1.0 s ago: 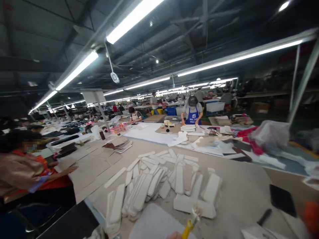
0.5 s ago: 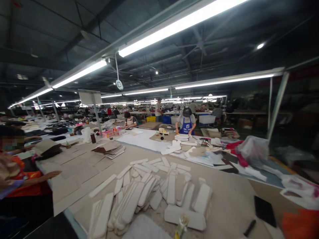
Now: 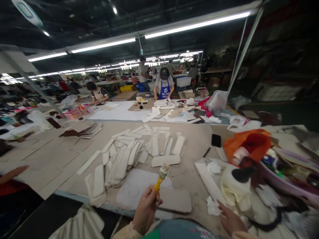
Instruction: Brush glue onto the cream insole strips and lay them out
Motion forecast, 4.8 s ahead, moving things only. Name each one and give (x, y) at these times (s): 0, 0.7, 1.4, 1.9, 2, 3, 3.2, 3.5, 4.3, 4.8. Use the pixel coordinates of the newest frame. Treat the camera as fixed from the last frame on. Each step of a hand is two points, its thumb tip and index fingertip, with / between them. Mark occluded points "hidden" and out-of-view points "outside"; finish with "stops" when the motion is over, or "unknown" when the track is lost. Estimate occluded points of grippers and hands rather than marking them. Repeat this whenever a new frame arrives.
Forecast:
yellow-handled glue brush: (159, 181) (173, 186) (202, 199) (251, 205) (246, 201) (239, 203) (239, 204) (244, 201) (237, 201) (170, 191)
left hand: (156, 190)/(157, 193) (174, 193)/(177, 191) (186, 197)/(191, 203) (164, 213)/(169, 187) (165, 212)/(171, 187) (175, 206)/(174, 189) (176, 205)/(173, 191) (173, 205)/(173, 186) (152, 206)/(152, 187) unknown
right hand: (220, 217)/(216, 209) (201, 208)/(198, 193) (197, 202)/(196, 196) (247, 198)/(243, 201) (242, 197)/(240, 199) (235, 202)/(231, 198) (234, 201)/(232, 198) (240, 199)/(238, 198) (237, 197)/(235, 198) (170, 189)/(170, 191)

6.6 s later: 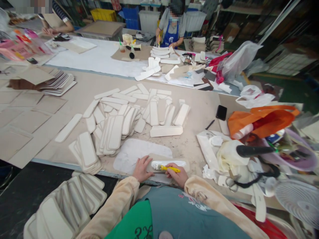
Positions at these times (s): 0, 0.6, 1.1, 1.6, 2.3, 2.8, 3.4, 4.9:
yellow-handled glue brush: (167, 169) (180, 170) (200, 171) (200, 168) (209, 173) (225, 173) (265, 189) (196, 166)
cream insole strip: (166, 131) (166, 131) (166, 131) (166, 131) (166, 131) (166, 131) (166, 129) (172, 170)
left hand: (153, 175)/(151, 159) (152, 173)/(152, 159) (152, 172)/(151, 159) (151, 172)/(151, 158) (151, 172)/(151, 158) (151, 140)/(151, 135) (156, 134)/(156, 133) (153, 172)/(149, 170)
right hand: (168, 169)/(166, 168) (181, 170)/(179, 169) (201, 171)/(199, 170) (201, 168)/(198, 166) (213, 173)/(209, 172) (235, 178)/(229, 175) (277, 195)/(270, 194) (191, 170)/(195, 171)

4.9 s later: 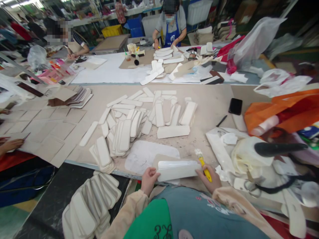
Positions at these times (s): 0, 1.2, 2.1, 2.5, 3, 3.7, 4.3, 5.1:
yellow-handled glue brush: (204, 167) (201, 163) (201, 160) (201, 154) (221, 128) (263, 130) (271, 131) (251, 128)
beige rounded backing strip: (175, 161) (175, 161) (177, 161) (179, 163) (197, 157) (244, 180) (253, 187) (238, 179)
cream insole strip: (178, 171) (176, 165) (177, 165) (177, 164) (192, 156) (225, 169) (231, 173) (222, 168)
left hand: (160, 172)/(156, 170) (159, 163)/(159, 160) (160, 163)/(161, 159) (164, 164)/(166, 156) (187, 157)/(184, 159) (223, 179)/(220, 171) (226, 185)/(227, 178) (224, 185)/(221, 173)
right hand: (198, 170)/(203, 172) (199, 166)/(199, 166) (197, 165)/(198, 163) (195, 163)/(199, 160) (204, 140)/(217, 133) (242, 135)/(255, 134) (250, 137)/(266, 132) (232, 138)/(245, 131)

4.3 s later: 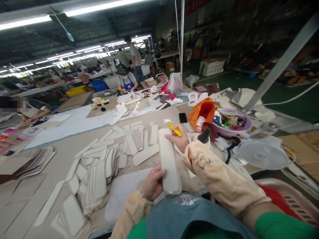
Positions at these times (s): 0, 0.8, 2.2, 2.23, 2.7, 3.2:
yellow-handled glue brush: (174, 129) (168, 131) (162, 140) (162, 139) (160, 140) (154, 143)
beige rounded backing strip: (169, 161) (166, 161) (161, 163) (161, 162) (158, 162) (153, 163)
cream insole strip: (169, 161) (166, 162) (160, 163) (160, 163) (157, 162) (152, 164)
left hand: (168, 171)/(171, 166) (167, 171)/(169, 166) (161, 170)/(164, 167) (161, 170)/(164, 167) (156, 166)/(160, 162) (151, 166)/(154, 165)
right hand: (166, 136)/(175, 130) (162, 140)/(169, 134) (157, 150)/(163, 142) (157, 150)/(163, 142) (154, 151)/(161, 143) (149, 154)/(155, 147)

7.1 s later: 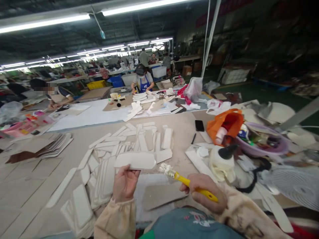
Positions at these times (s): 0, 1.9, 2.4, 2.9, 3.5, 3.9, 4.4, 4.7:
yellow-handled glue brush: (187, 182) hidden hidden (183, 172) (179, 190) (161, 198) (165, 195) (184, 189)
beige rounded backing strip: (135, 161) (81, 214) (82, 210) (83, 206) stops
cream insole strip: (135, 161) (81, 214) (82, 210) (83, 206) stops
left hand: (130, 165)/(128, 154) (75, 211)/(78, 209) (77, 204)/(75, 206) (81, 204)/(78, 203) (151, 215)/(147, 193) (152, 212)/(148, 193) (151, 210)/(148, 193) (151, 209)/(148, 193)

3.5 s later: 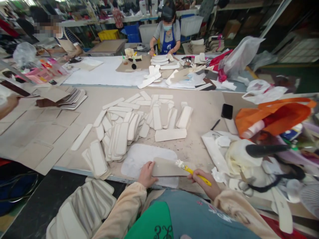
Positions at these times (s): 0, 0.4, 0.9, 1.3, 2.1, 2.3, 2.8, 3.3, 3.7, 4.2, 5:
yellow-handled glue brush: (192, 173) (171, 173) (174, 170) (196, 171) (167, 175) (175, 174) (201, 175) (190, 171) (166, 169) (191, 169) (226, 179)
left hand: (156, 180)/(155, 162) (157, 178)/(156, 163) (157, 176)/(156, 163) (156, 176)/(156, 163) (158, 177)/(156, 163) (158, 176)/(156, 163) (158, 176)/(157, 163) (158, 177)/(156, 163) (158, 176)/(155, 163) (157, 175)/(155, 162) (164, 140)/(166, 136)
right hand: (193, 175)/(191, 179) (171, 178)/(171, 180) (173, 173)/(173, 177) (195, 173)/(194, 178) (167, 177)/(168, 181) (174, 177)/(174, 181) (200, 177)/(200, 181) (189, 175)/(189, 179) (166, 174)/(167, 177) (190, 172)/(190, 177) (222, 181)/(218, 180)

